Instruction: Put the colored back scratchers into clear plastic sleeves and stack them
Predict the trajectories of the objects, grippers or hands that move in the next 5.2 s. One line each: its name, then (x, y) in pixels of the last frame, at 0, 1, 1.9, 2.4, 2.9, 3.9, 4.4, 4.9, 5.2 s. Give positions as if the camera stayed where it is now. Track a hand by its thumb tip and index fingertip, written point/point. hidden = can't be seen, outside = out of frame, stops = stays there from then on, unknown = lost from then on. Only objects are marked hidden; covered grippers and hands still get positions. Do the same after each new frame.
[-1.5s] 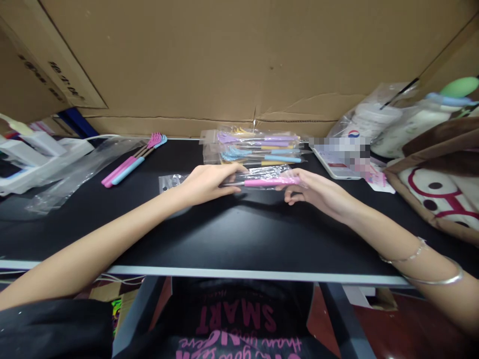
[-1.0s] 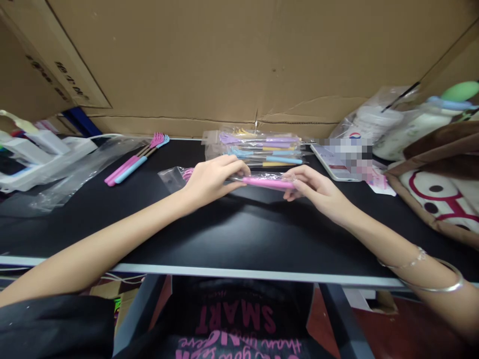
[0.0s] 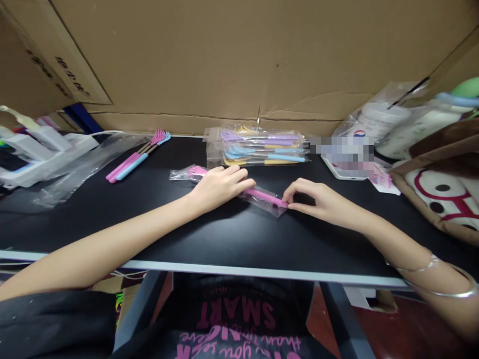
pink back scratcher: (238, 187) (236, 190) (237, 191) (239, 186) (251, 189) (273, 136) (264, 131) (267, 137) (267, 137)
clear plastic sleeve: (231, 186) (228, 190) (228, 190) (229, 185) (241, 183) (260, 132) stops
left hand: (244, 181)/(246, 184) (257, 203)/(256, 198) (258, 200)/(260, 200) (251, 195)/(252, 187) (229, 185)/(226, 177) (220, 138)/(219, 127) (229, 127)/(228, 123) (200, 125)/(203, 122) (134, 149)/(126, 149)
right hand: (285, 206)/(284, 205) (280, 201)/(280, 206) (277, 204)/(275, 206) (280, 196)/(280, 201) (285, 183)/(286, 189) (309, 126)/(309, 124) (298, 124)/(295, 123) (301, 129)/(296, 129) (309, 179)/(303, 184)

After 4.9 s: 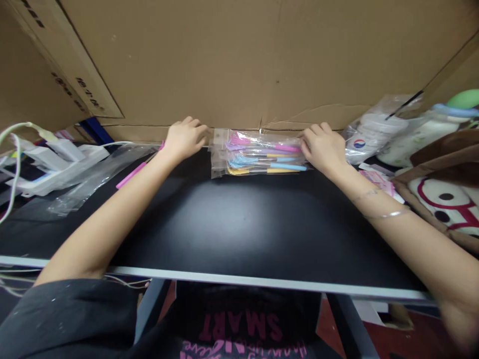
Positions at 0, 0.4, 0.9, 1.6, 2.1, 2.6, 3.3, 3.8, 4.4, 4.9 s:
clear plastic sleeve: hidden hidden (111, 168) (145, 139) (253, 218) (274, 219) (264, 235) (263, 236) (240, 203) (243, 200)
left hand: (205, 137)/(208, 134) (143, 159)/(135, 159) (132, 172)/(133, 170) (140, 151)/(134, 150) (251, 230)/(255, 225) (217, 244)/(232, 238) (238, 316)/(246, 322) (231, 246)/(247, 232) (220, 232)/(234, 205) (207, 193)/(213, 180)
right hand: (301, 139)/(296, 139) (311, 189)/(305, 193) (325, 219)/(315, 218) (330, 233)/(321, 227) (289, 248)/(278, 237) (311, 238)/(302, 224) (262, 264)/(260, 269) (288, 239)/(285, 251) (297, 193)/(293, 196) (295, 197)/(301, 193)

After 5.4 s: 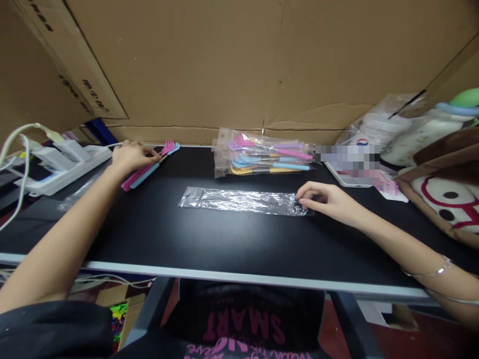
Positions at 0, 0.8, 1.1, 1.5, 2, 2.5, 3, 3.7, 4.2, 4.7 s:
clear plastic sleeve: (245, 200) (243, 206) (242, 205) (247, 206) (247, 206) (243, 204) (234, 197) (235, 197) (242, 200) (244, 196)
pink back scratcher: (151, 162) (145, 152) (144, 114) (235, 160) (293, 183) (321, 173) (324, 198) (321, 204) (299, 204) (294, 204)
left hand: (166, 157)/(157, 158) (153, 147)/(150, 146) (148, 114)/(146, 113) (242, 137)/(222, 149) (304, 191)/(291, 183) (263, 215)/(265, 198) (249, 205)/(254, 189) (249, 207)/(259, 192) (259, 209)/(271, 194) (241, 204)/(257, 181)
right hand: (295, 201)/(297, 200) (298, 199)/(295, 192) (298, 198)/(294, 190) (304, 195)/(297, 179) (300, 205)/(294, 190) (317, 178)/(312, 185) (324, 204)/(321, 205) (322, 208)/(316, 208) (301, 209)/(298, 207) (303, 215)/(300, 204)

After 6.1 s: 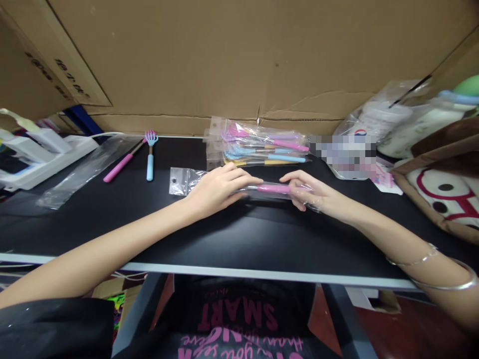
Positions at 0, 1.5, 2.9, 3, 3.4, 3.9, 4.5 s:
clear plastic sleeve: (243, 187) (246, 194) (239, 192) (237, 191) (238, 182) (239, 188) (234, 191)
left hand: (246, 191)/(259, 181) (235, 195)/(238, 186) (239, 194)/(246, 187) (237, 191)/(244, 186) (236, 179)/(245, 177) (242, 193)/(249, 183) (243, 197)/(250, 185)
right hand: (289, 190)/(280, 184) (302, 189)/(295, 188) (299, 195)/(299, 188) (298, 193)/(298, 186) (300, 183)/(296, 175) (297, 187)/(297, 174) (291, 193)/(286, 193)

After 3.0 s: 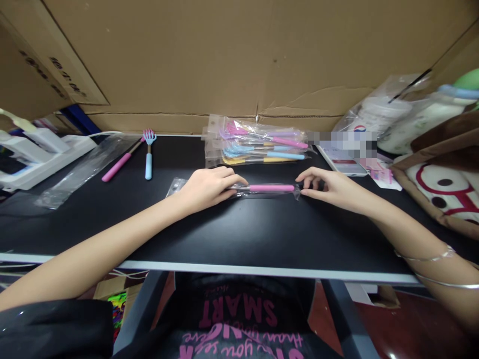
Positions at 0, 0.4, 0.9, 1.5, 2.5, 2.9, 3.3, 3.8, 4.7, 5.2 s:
clear plastic sleeve: (237, 188) (237, 180) (238, 186) (233, 189) (234, 190) (247, 191) (250, 188) (253, 180) (256, 130) (258, 133)
pink back scratcher: (244, 187) (248, 178) (247, 183) (245, 185) (244, 190) (261, 195) (264, 194) (267, 185) (262, 127) (268, 136)
left hand: (236, 188)/(243, 184) (235, 176)/(244, 175) (241, 191)/(248, 180) (243, 194)/(249, 183) (242, 191)/(247, 186) (220, 184)/(222, 183) (216, 188)/(216, 186) (215, 176)/(220, 167) (222, 120)/(227, 119) (195, 117)/(198, 117)
right hand: (297, 190)/(297, 183) (299, 180)/(295, 172) (296, 184)/(296, 171) (290, 190)/(285, 190) (290, 192)/(285, 194) (294, 179)/(300, 175) (296, 180)/(298, 172) (303, 174)/(304, 164) (296, 122)/(290, 118) (305, 124)/(296, 125)

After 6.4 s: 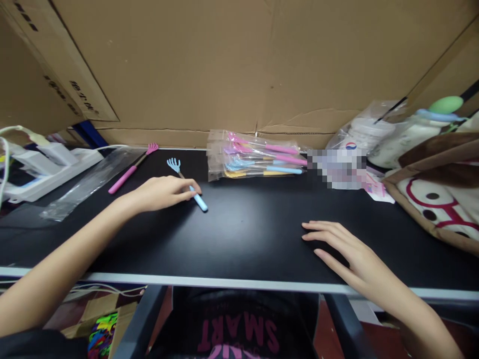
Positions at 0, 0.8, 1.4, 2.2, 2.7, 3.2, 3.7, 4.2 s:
blue back scratcher: (188, 185) (250, 203) (285, 203) (286, 202) (286, 202) (286, 202) (294, 195) (302, 195)
clear plastic sleeve: hidden hidden (90, 180) (151, 195) (201, 208) (204, 209) (204, 207) (209, 202)
left hand: (197, 193)/(196, 195) (256, 217)/(258, 215) unknown
right hand: (315, 250)/(303, 243) (281, 220)/(279, 221) (326, 213)/(322, 214) (327, 216)/(320, 211) (322, 218)/(315, 213) (306, 209)/(299, 203) (307, 200)/(304, 199) (315, 200)/(313, 199)

